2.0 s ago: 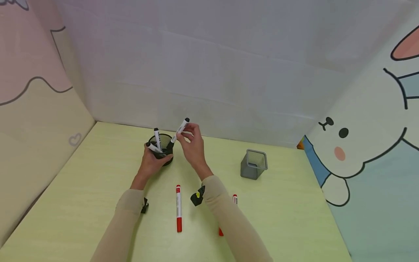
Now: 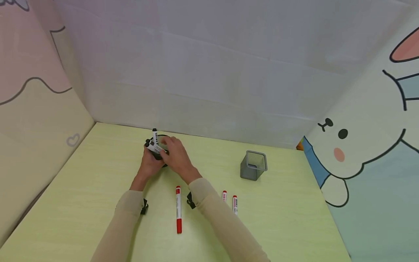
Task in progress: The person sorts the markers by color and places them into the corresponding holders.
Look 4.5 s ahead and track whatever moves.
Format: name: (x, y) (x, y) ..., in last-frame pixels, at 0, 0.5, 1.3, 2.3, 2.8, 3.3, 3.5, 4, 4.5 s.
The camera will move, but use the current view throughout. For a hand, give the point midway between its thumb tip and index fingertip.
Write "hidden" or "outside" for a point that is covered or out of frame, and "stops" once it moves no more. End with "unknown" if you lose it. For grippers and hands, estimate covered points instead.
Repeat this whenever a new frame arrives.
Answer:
left hand: (159, 149) (158, 150) (154, 154) (152, 166) (158, 172) (168, 179) (172, 183) (186, 190) (193, 195)
right hand: (160, 146) (161, 149) (169, 150) (191, 155) (209, 155) (227, 155) (235, 155) (250, 155) (261, 156)

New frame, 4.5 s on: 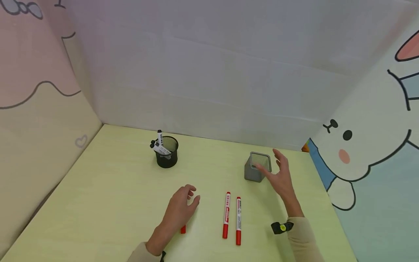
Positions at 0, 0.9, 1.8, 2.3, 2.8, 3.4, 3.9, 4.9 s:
white marker with red cap: (183, 229) (183, 229) (184, 207) (184, 208) (183, 209) (185, 201) (189, 195) (207, 183)
left hand: (197, 196) (184, 199) (182, 199) (182, 199) (183, 199) (187, 192) (191, 186) (207, 174)
right hand: (265, 158) (263, 164) (258, 165) stops

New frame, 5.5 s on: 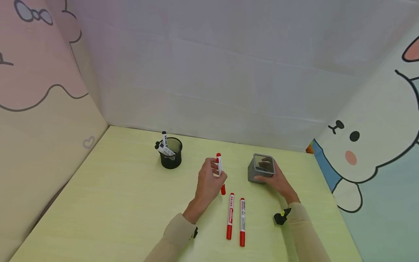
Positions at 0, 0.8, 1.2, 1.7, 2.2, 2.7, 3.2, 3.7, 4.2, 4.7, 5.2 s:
white marker with red cap: (221, 174) (235, 164) (240, 161) (243, 156) (246, 152) (252, 153) (256, 157) (259, 161) stops
left hand: (220, 166) (233, 158) (238, 155) (241, 151) (242, 146) (250, 149) (255, 155) (258, 157) (258, 161) (256, 163) (254, 160)

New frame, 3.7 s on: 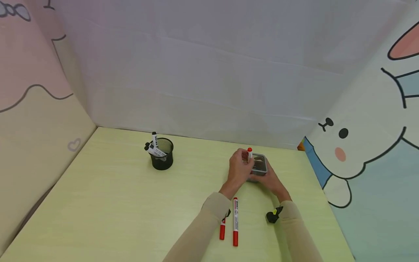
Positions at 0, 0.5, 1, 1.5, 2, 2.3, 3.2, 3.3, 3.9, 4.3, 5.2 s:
left hand: (250, 156) (250, 160) (248, 162) (246, 159) (243, 159) (241, 162) (233, 174) (232, 176) (226, 185) (224, 194) (224, 204)

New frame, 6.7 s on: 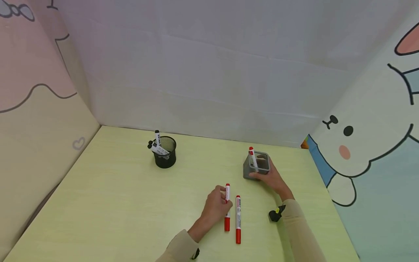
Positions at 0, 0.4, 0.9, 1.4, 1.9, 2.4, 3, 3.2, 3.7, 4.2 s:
white marker with red cap: (227, 207) (231, 205) (233, 198) (236, 186) (238, 176) (239, 166) (242, 157) (244, 153) (248, 149) (251, 152)
left hand: (228, 197) (230, 194) (232, 187) (234, 176) (235, 166) (235, 157) (238, 149) (239, 146) (244, 142) (249, 146)

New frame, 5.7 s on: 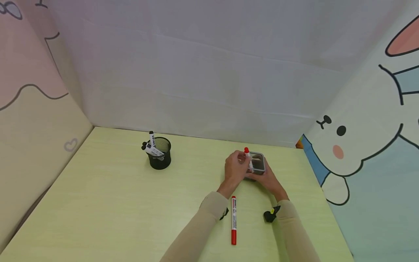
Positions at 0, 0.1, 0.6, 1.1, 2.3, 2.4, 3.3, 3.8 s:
left hand: (247, 156) (247, 157) (242, 157) (240, 162) (233, 184) (232, 186) (230, 202) (233, 206)

